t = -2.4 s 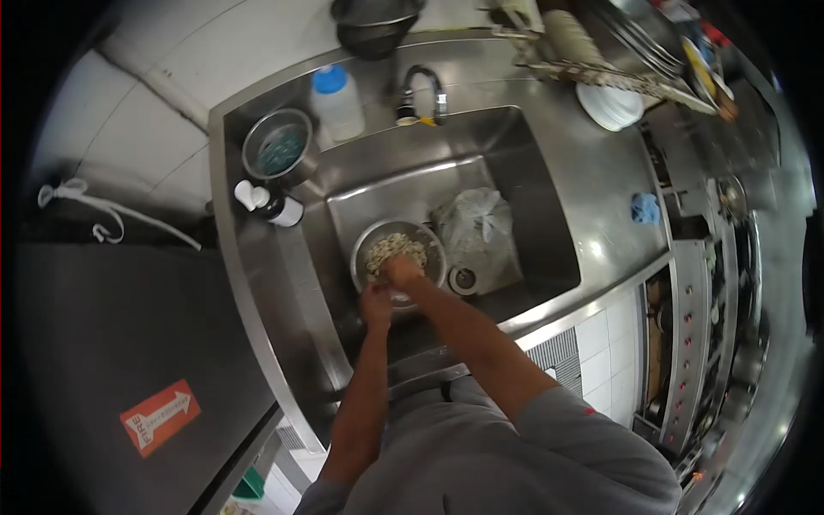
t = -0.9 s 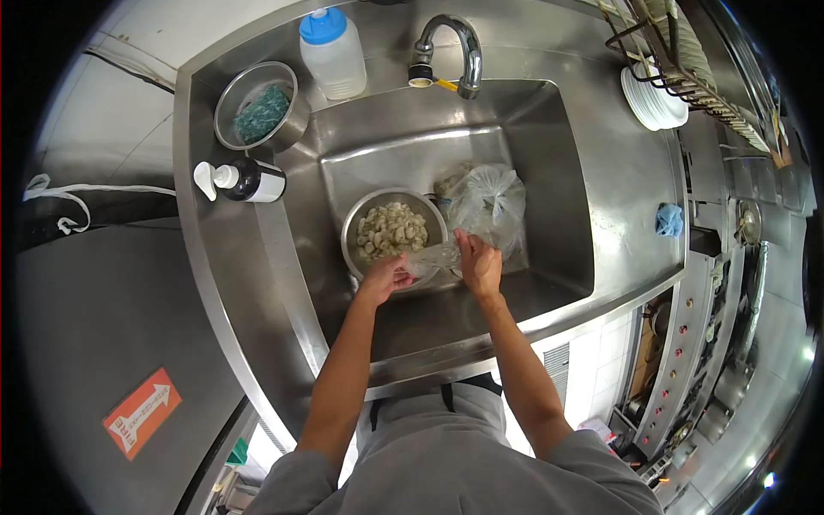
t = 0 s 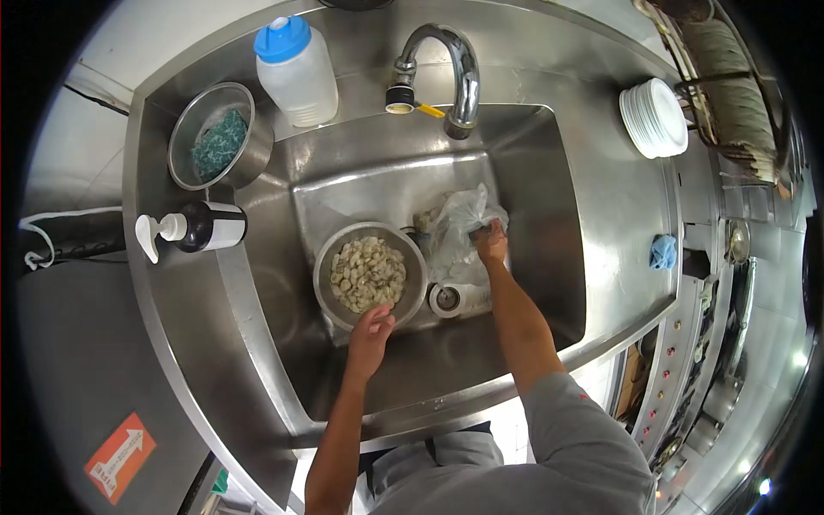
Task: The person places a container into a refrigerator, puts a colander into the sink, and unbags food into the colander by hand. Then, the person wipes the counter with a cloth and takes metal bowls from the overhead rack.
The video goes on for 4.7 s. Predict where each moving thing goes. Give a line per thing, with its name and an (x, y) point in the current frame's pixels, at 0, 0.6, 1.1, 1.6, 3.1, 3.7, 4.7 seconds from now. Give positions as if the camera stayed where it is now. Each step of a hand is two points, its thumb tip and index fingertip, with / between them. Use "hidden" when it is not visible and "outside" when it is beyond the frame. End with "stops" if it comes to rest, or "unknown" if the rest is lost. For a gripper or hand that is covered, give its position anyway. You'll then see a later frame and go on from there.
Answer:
small clear food bag: hidden (469, 248) (479, 283) (374, 332) (356, 309) (371, 298) (390, 307)
left hand: (391, 320)/(387, 309) (390, 330)/(385, 320) (469, 320)/(461, 306) (366, 331)/(361, 329) (362, 322)/(361, 325) (364, 311)/(366, 315) (363, 307)/(365, 318)
right hand: (480, 235)/(491, 222) (469, 259)/(494, 231) (487, 282)/(480, 283) (371, 318)/(367, 318) (354, 324)/(365, 311) (370, 279)/(369, 278) (422, 300)/(413, 300)

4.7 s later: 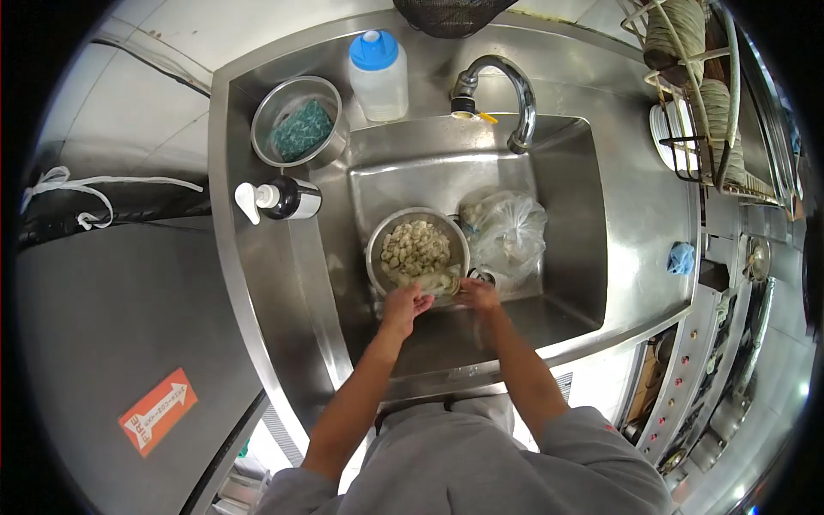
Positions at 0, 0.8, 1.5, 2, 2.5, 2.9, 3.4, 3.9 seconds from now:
small clear food bag: (438, 283) (433, 287) (456, 271) (482, 282) hidden hidden hidden hidden
left hand: (416, 281)/(417, 290) (435, 288)/(437, 294) (422, 273)/(421, 278) (474, 302)/(471, 288) (448, 304)/(442, 294) (455, 304)/(447, 293) stops
right hand: (465, 280)/(457, 280) (454, 274)/(443, 280) (488, 260)/(489, 261) (490, 277)/(488, 274) (492, 235)/(493, 218) (492, 236)/(487, 220) (509, 226)/(504, 217) (501, 239)/(514, 220)

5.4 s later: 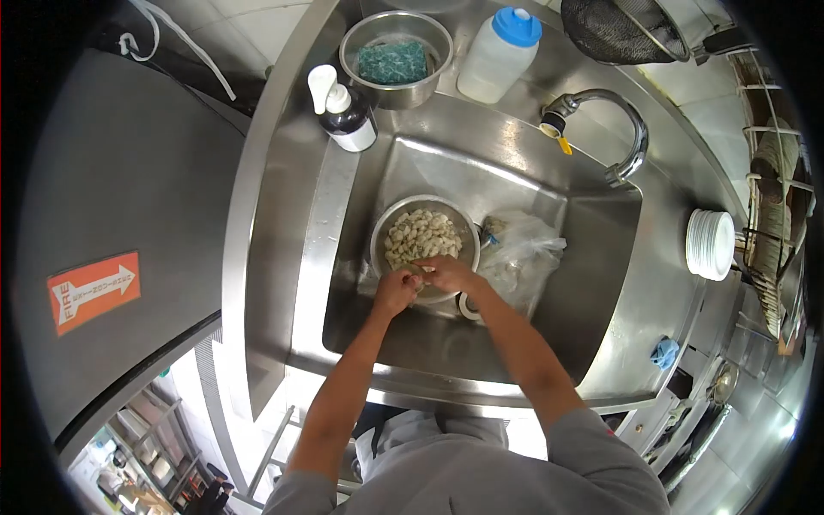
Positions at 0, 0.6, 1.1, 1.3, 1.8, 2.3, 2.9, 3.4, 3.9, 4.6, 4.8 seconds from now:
small clear food bag: (417, 270) (409, 264) (419, 267) (420, 265) (452, 279) (466, 278) hidden hidden hidden hidden hidden
small clear food bag: hidden hidden hidden hidden hidden hidden hidden hidden hidden (534, 304) (519, 310)
left hand: (416, 278)/(414, 285) (410, 275)/(410, 277) (416, 276)/(419, 281) (419, 277)/(424, 285) (429, 265)/(432, 277) (434, 268)/(435, 281) (478, 309)/(477, 291) (468, 300)/(463, 285) (474, 301)/(471, 289) (526, 312)/(534, 298) (507, 317)/(508, 306)
right hand: (422, 281)/(414, 263) (408, 273)/(411, 271) (419, 256)/(413, 255) (440, 244)/(433, 239) (480, 275)/(468, 281) (502, 265)/(495, 277) (520, 269)/(520, 263) (531, 249)/(546, 236) (528, 280)/(537, 260) (537, 318)/(532, 293) (527, 325)/(513, 300)

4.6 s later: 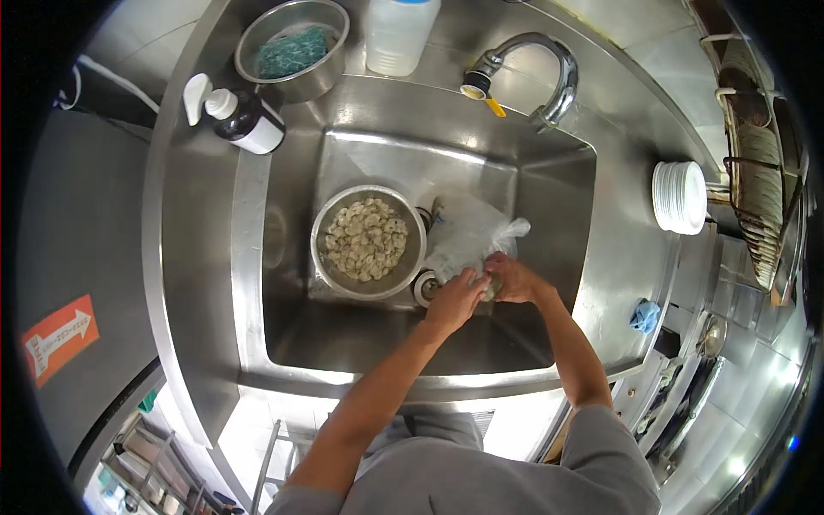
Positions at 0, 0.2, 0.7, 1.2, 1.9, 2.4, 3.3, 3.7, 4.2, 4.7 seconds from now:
small clear food bag: (488, 285) (470, 294) (376, 283) (364, 292) (354, 264) (358, 240) (386, 271) (411, 276) (420, 287) hidden
left hand: (479, 294)/(485, 278) (457, 304)/(456, 292) (369, 300)/(364, 300) (358, 305)/(360, 309) (348, 272)/(348, 276) (352, 265)/(355, 274) (371, 278)/(371, 291) (375, 273)/(375, 284) (403, 283)/(407, 283) (409, 301)/(402, 288)
right hand: (494, 299)/(486, 273) (482, 309)/(464, 284) (394, 295)/(373, 276) (456, 284)/(450, 259) (352, 271)/(354, 265) (355, 260)/(357, 257) (406, 265)/(388, 269) (444, 266)/(438, 272) (435, 279)/(434, 276) (471, 232)/(470, 212)

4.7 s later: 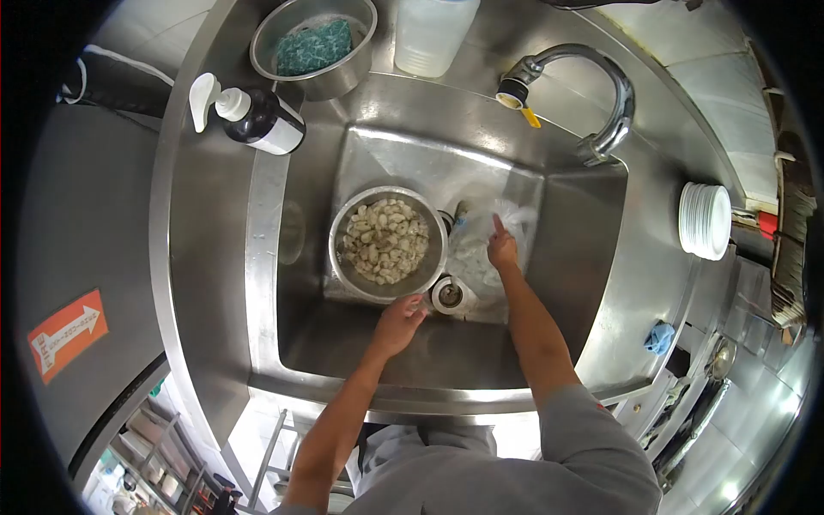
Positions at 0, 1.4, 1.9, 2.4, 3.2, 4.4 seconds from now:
small clear food bag: hidden (445, 274) (379, 263) (370, 263) (381, 270) (426, 281)
left hand: (427, 311)/(421, 296) (417, 294)/(404, 287) (369, 263)/(366, 266) (364, 273)/(365, 272) (367, 280)/(371, 284) (395, 278)/(398, 282)
right hand: (493, 240)/(494, 219) (438, 278)/(448, 265) (384, 246)/(379, 247) (372, 272)/(367, 262) (382, 248)/(374, 243) (454, 277)/(454, 276)

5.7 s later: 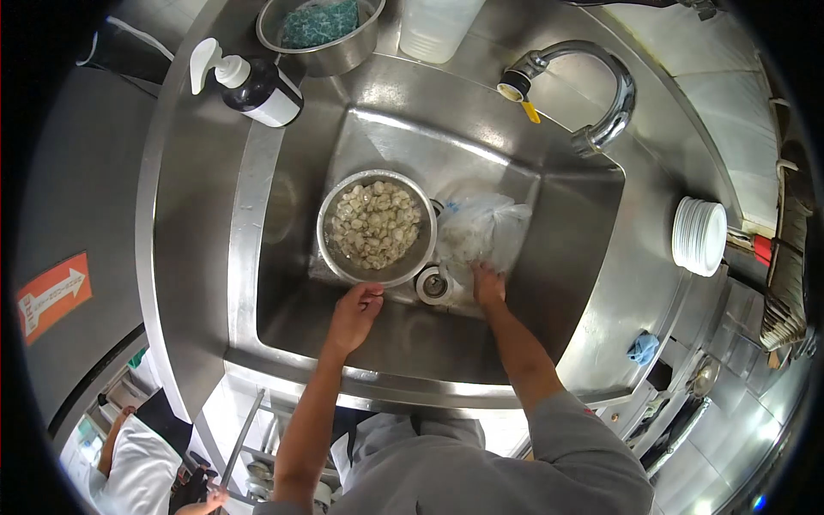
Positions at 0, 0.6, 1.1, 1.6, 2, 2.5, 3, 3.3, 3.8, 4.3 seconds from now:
large translucent plastic bag: (482, 234) (473, 227) (509, 301) (522, 348) (550, 329) (587, 386) (667, 379) (723, 375) hidden hidden
blue cloth: (642, 348) (642, 348) (642, 348) (642, 348) (642, 348) (642, 348) (642, 348) (642, 348) (642, 348) (640, 265)
left hand: (380, 300)/(379, 288) (381, 292)/(381, 281) (434, 322)/(434, 303) (503, 370)/(555, 325) (535, 338)/(560, 321) (581, 405)/(620, 396) (600, 402)/(645, 381) (597, 379)/(628, 349) (627, 380)/(653, 358) (587, 400)/(606, 381)
right hand: (472, 282)/(473, 266) (493, 228)/(496, 213) (526, 314)/(524, 297) (528, 354)/(530, 340) (548, 376)/(582, 354) (570, 419)/(613, 380) (660, 394)/(670, 381) (716, 380)/(722, 378) (692, 331)/(699, 330) (635, 290)/(651, 272)

